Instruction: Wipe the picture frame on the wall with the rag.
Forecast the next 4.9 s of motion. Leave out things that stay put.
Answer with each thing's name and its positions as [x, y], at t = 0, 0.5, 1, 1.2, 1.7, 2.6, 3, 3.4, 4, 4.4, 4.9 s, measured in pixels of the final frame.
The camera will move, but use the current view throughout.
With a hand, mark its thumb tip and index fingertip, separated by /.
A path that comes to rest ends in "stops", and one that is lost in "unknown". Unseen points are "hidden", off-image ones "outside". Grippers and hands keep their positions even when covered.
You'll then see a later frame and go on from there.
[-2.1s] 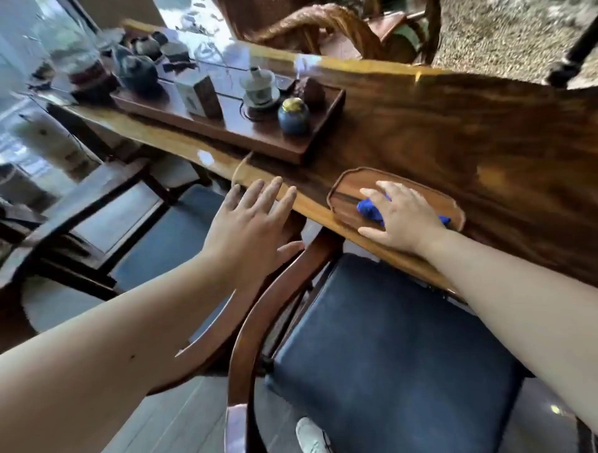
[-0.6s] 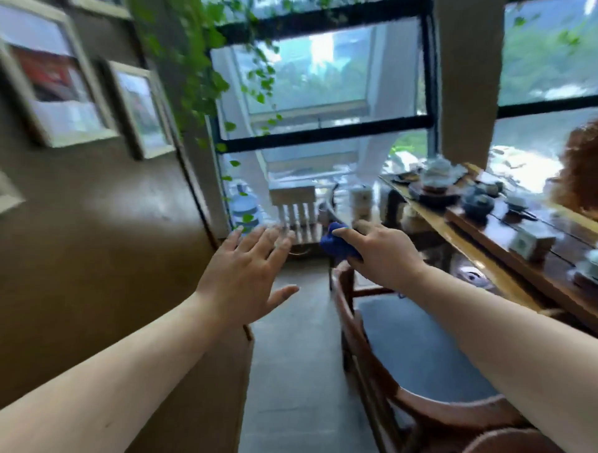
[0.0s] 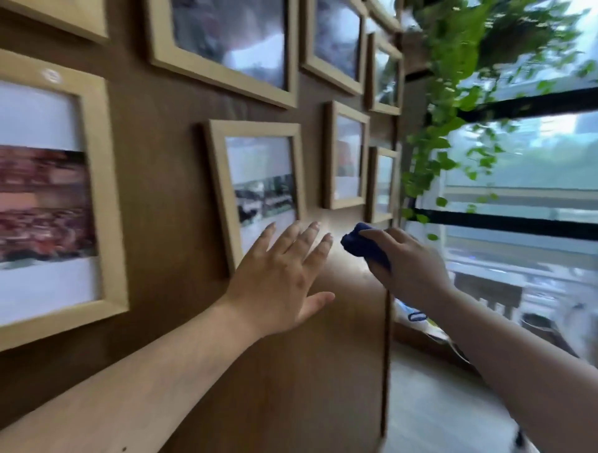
blue rag: [363, 244] [262, 152] [282, 162] [263, 180] [282, 208] [307, 191] [273, 42] outside outside [284, 30] [255, 55]
left hand: [334, 294]/[325, 233] [244, 194]/[217, 126] [247, 199]/[218, 123] [246, 199]/[219, 123] [243, 200]/[217, 123] [250, 186]/[215, 118] [217, 57]/outside [211, 50]/outside [213, 51]/outside [212, 53]/outside [211, 54]/outside
right hand: [368, 259]/[363, 233] [264, 173]/[259, 144] [283, 181]/[277, 158] [269, 200]/[260, 177] [291, 224]/[281, 209] [314, 210]/[305, 190] [279, 65]/[273, 28] outside [208, 8]/outside [282, 42]/[283, 30] [262, 84]/[252, 60]

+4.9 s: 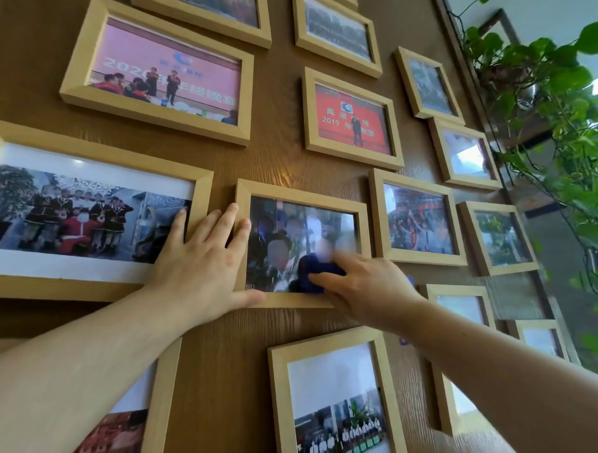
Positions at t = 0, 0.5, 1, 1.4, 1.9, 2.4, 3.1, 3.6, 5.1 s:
blue rag: [318, 273] [320, 245] [126, 184] [14, 158] [149, 198] [149, 232] [143, 255] outside outside
left hand: [271, 290]/[248, 210] [251, 283]/[231, 204] [2, 259]/outside outside outside outside outside outside outside
right hand: [325, 296]/[314, 277] [325, 273]/[321, 249] [128, 204]/[127, 176] [13, 171]/[19, 146] [146, 207]/[155, 181] [145, 247]/[151, 221] [140, 276]/[149, 250] outside/[2, 375] outside

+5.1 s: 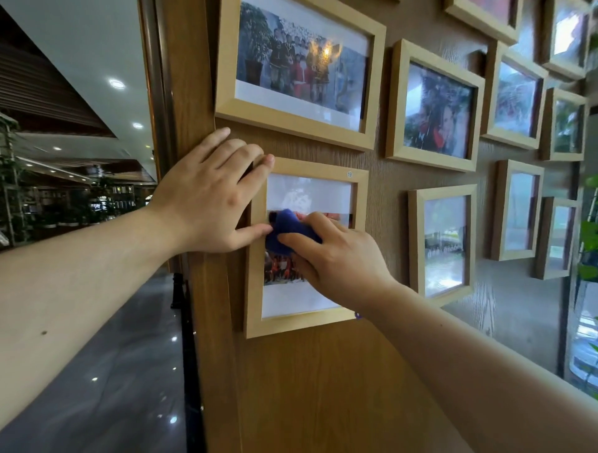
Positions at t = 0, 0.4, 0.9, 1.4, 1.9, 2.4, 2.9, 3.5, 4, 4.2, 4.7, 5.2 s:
blue rag: [288, 233] [317, 240] [345, 284] [292, 288] [419, 215] [547, 196] [557, 191] [521, 174] [523, 184] [523, 190] [517, 194] [518, 205]
left hand: [271, 224]/[260, 155] [273, 225]/[258, 158] [270, 225]/[259, 157] [269, 224]/[261, 156] [408, 206]/[401, 147] [535, 192]/[520, 151] [535, 197]/[527, 160] [523, 194]/[515, 158] [519, 196]/[512, 160] [518, 197]/[512, 159] [512, 196]/[512, 159] [512, 197]/[514, 159]
right hand: [299, 252]/[289, 236] [321, 264]/[316, 245] [356, 304]/[347, 293] [310, 306]/[292, 293] [430, 234]/[418, 218] [553, 211]/[545, 196] [561, 203]/[555, 191] [521, 185]/[516, 174] [523, 194]/[519, 182] [526, 202]/[520, 191] [521, 205]/[515, 193] [522, 216]/[517, 205]

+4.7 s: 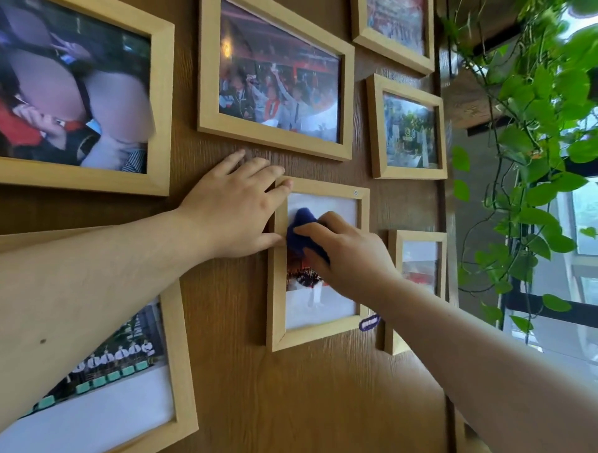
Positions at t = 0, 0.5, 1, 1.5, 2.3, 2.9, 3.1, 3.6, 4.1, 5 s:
blue rag: [303, 233] [308, 249] [325, 298] [340, 257] [247, 25] [300, 70] [246, 51] [291, 91] [284, 106] [360, 163]
left hand: [287, 236]/[289, 175] [288, 238]/[291, 174] [285, 239]/[289, 176] [287, 234]/[289, 176] [248, 113]/[203, 44] [247, 119]/[211, 35] [245, 120]/[210, 38] [245, 123]/[207, 34] [245, 123]/[206, 37] [282, 200]/[270, 127]
right hand: [307, 251]/[302, 230] [314, 269]/[307, 250] [332, 317]/[322, 302] [346, 272]/[339, 256] [251, 37]/[249, 9] [303, 78]/[302, 56] [247, 81]/[240, 50] [293, 107]/[289, 88] [289, 124]/[278, 109] [361, 171]/[354, 136]

